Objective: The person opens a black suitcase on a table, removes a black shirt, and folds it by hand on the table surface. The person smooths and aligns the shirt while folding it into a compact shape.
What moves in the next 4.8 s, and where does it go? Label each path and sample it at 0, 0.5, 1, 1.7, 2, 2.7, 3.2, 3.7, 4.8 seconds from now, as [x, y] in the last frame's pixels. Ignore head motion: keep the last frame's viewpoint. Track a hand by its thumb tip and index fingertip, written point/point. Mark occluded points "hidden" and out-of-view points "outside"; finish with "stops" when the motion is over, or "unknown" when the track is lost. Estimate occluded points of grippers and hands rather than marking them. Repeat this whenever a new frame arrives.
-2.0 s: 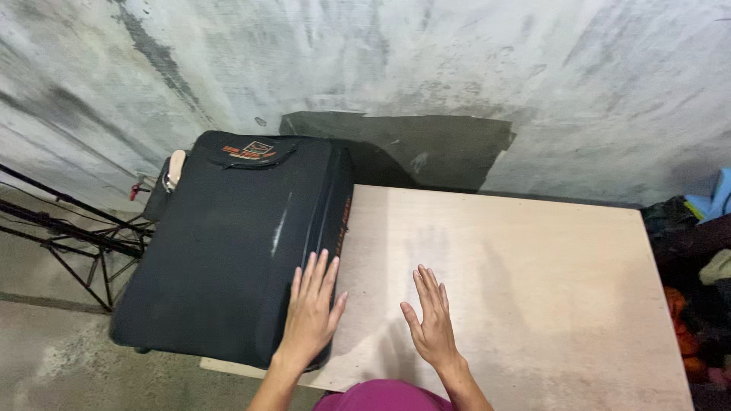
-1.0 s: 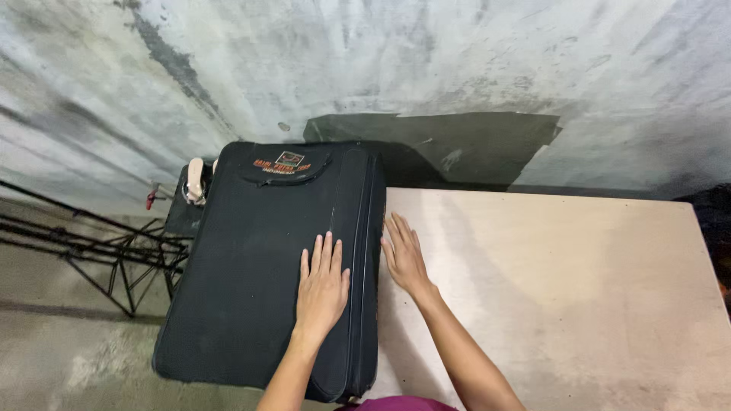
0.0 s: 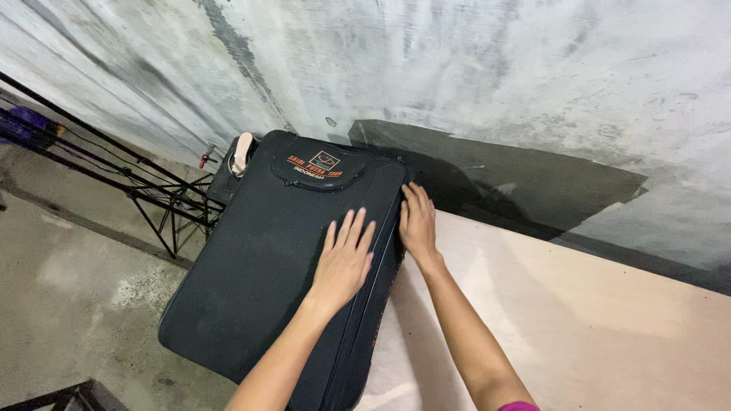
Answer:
black suitcase: [291, 268] [291, 268] [291, 268] [291, 268] [293, 254] [290, 264] [281, 262] [281, 249] [277, 258]
left hand: [371, 253]/[370, 222] [380, 220]/[377, 193] [381, 220]/[374, 196] [384, 221]/[377, 197] [382, 221]/[377, 196] [341, 271]/[355, 241] [313, 315]/[326, 286] [302, 330]/[315, 307] [316, 406]/[317, 393]
right hand: [404, 202]/[406, 186] [401, 167]/[400, 153] [405, 170]/[395, 162] [416, 176]/[409, 170] [416, 192]/[413, 184] [395, 244]/[392, 232] [374, 279]/[373, 268] [349, 356]/[347, 342] [335, 357]/[322, 345]

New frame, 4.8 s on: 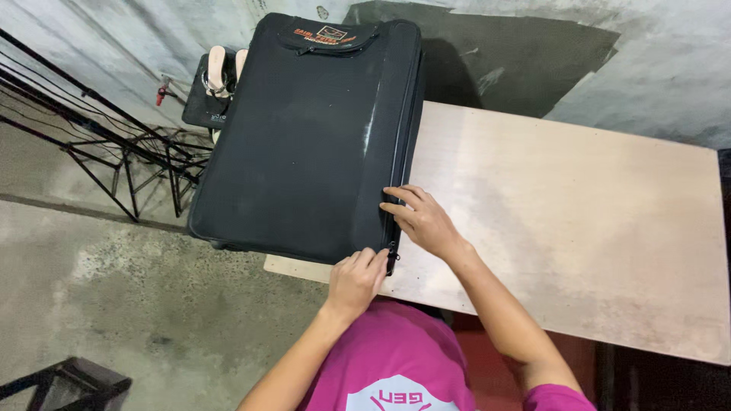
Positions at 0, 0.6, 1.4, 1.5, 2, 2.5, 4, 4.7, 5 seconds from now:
black suitcase: [314, 146] [323, 135] [314, 149] [312, 150] [312, 159] [305, 164] [304, 170] [307, 159] [309, 160]
left hand: [385, 264]/[385, 252] [395, 258]/[395, 247] [384, 262]/[380, 258] [384, 262]/[381, 255] [367, 257]/[380, 248] [366, 261]/[381, 248] [312, 292]/[300, 291] [304, 281]/[303, 278] [300, 279]/[299, 275]
right hand: [394, 217]/[383, 205] [390, 215]/[398, 203] [402, 245]/[396, 234] [397, 263]/[390, 248] [387, 281]/[390, 268] [375, 299]/[379, 288] [314, 283]/[315, 261] [332, 279]/[329, 264] [340, 279]/[335, 265]

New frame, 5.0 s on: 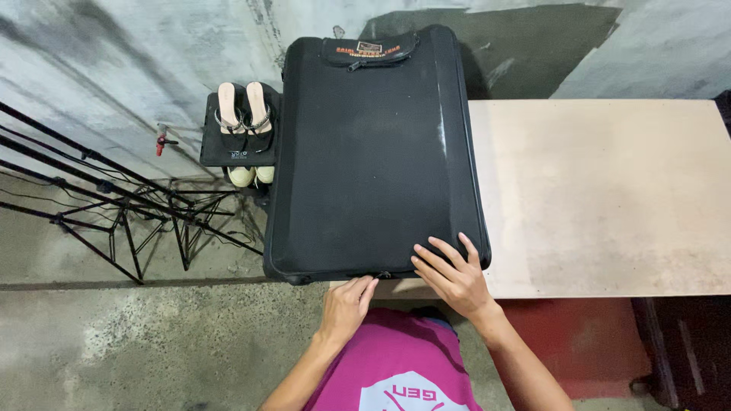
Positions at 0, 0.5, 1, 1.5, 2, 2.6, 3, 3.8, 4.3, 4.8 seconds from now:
black suitcase: [375, 158] [372, 156] [374, 154] [374, 159] [369, 157] [360, 164] [344, 153] [328, 173] [325, 174] [347, 178]
left hand: [374, 283]/[371, 280] [309, 294]/[305, 299] [277, 289]/[270, 290] [328, 283]/[311, 268] [400, 275]/[392, 249] [436, 278]/[427, 253] [396, 264]/[377, 242] [228, 275]/[165, 293] [168, 263]/[94, 286] [254, 228]/[204, 209]
right hand: [419, 271]/[415, 257] [420, 271]/[418, 260] [418, 270]/[417, 259] [423, 278]/[429, 259] [462, 254]/[470, 233] [481, 228]/[475, 210] [443, 211]/[448, 182] [359, 211]/[361, 187] stops

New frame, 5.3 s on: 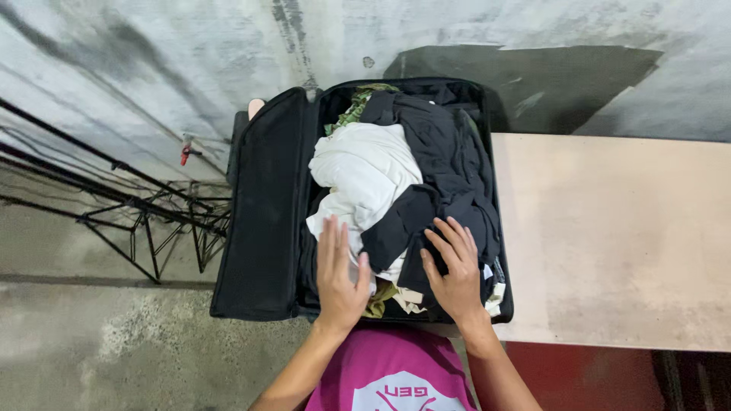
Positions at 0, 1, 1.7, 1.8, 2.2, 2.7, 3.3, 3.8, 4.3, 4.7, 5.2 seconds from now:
black shirt: [448, 166] [445, 185] [484, 187] [486, 185] [469, 189] [458, 182] [515, 188] [622, 187] outside [689, 210] [618, 240]
left hand: [363, 255]/[343, 223] [421, 254]/[423, 240] [492, 251]/[493, 231] [507, 248]/[504, 222] [450, 177]/[482, 152] [431, 175]/[459, 152] [510, 178]/[524, 158] [622, 184]/[634, 161] [719, 185]/[717, 167] [637, 186]/[635, 184] [567, 247]/[565, 242]
right hand: [425, 250]/[428, 231] [453, 252]/[461, 237] [551, 245]/[544, 230] [563, 245]/[554, 235] [514, 237]/[536, 202] [480, 226]/[495, 194] [576, 227]/[591, 201] [702, 217]/[726, 209] outside outside [638, 291]/[627, 264]

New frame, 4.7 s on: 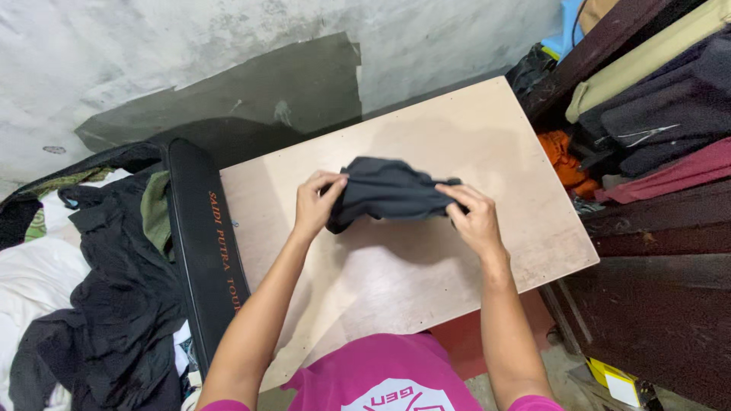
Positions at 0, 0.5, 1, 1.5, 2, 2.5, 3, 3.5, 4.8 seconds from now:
black shirt: [391, 191] [371, 229] [367, 234] [378, 252] [380, 263] [383, 251] [379, 227] [383, 226] [373, 245]
left hand: [342, 183]/[344, 179] [333, 252]/[333, 247] [343, 251]/[335, 237] [325, 274]/[318, 264] [314, 256]/[318, 248] [312, 236]/[314, 228] [302, 178]/[299, 161] [341, 255]/[334, 231] [318, 238]/[304, 222]
right hand: [452, 204]/[441, 186] [407, 270]/[396, 245] [363, 239]/[373, 212] [380, 258]/[403, 233] [387, 232]/[386, 224] [430, 187]/[430, 181] [432, 155]/[441, 134] [383, 243]/[391, 217] [414, 210]/[428, 187]

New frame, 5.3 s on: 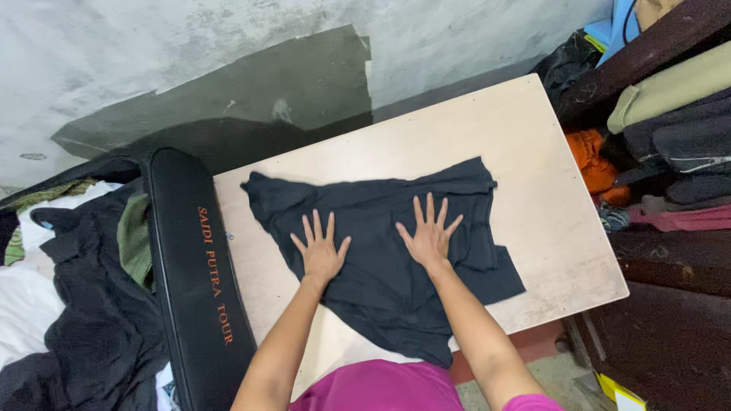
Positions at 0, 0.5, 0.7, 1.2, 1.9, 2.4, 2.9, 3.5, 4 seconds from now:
black shirt: [383, 251] [391, 220] [391, 222] [390, 232] [396, 266] [394, 273] [386, 270] [413, 277] [422, 278]
left hand: [349, 239]/[330, 214] [351, 210]/[337, 188] [365, 250]/[355, 227] [324, 266]/[307, 246] [326, 304]/[321, 279] [298, 290]/[280, 273] [302, 263]/[298, 261] [325, 294]/[318, 279] [328, 296]/[325, 283]
right hand: [398, 225]/[417, 198] [408, 198]/[423, 175] [402, 242]/[411, 215] [427, 261]/[439, 239] [395, 289]/[405, 261] [331, 232]/[327, 218] [323, 219]/[324, 213] [418, 291]/[425, 276] [382, 249]/[376, 236]

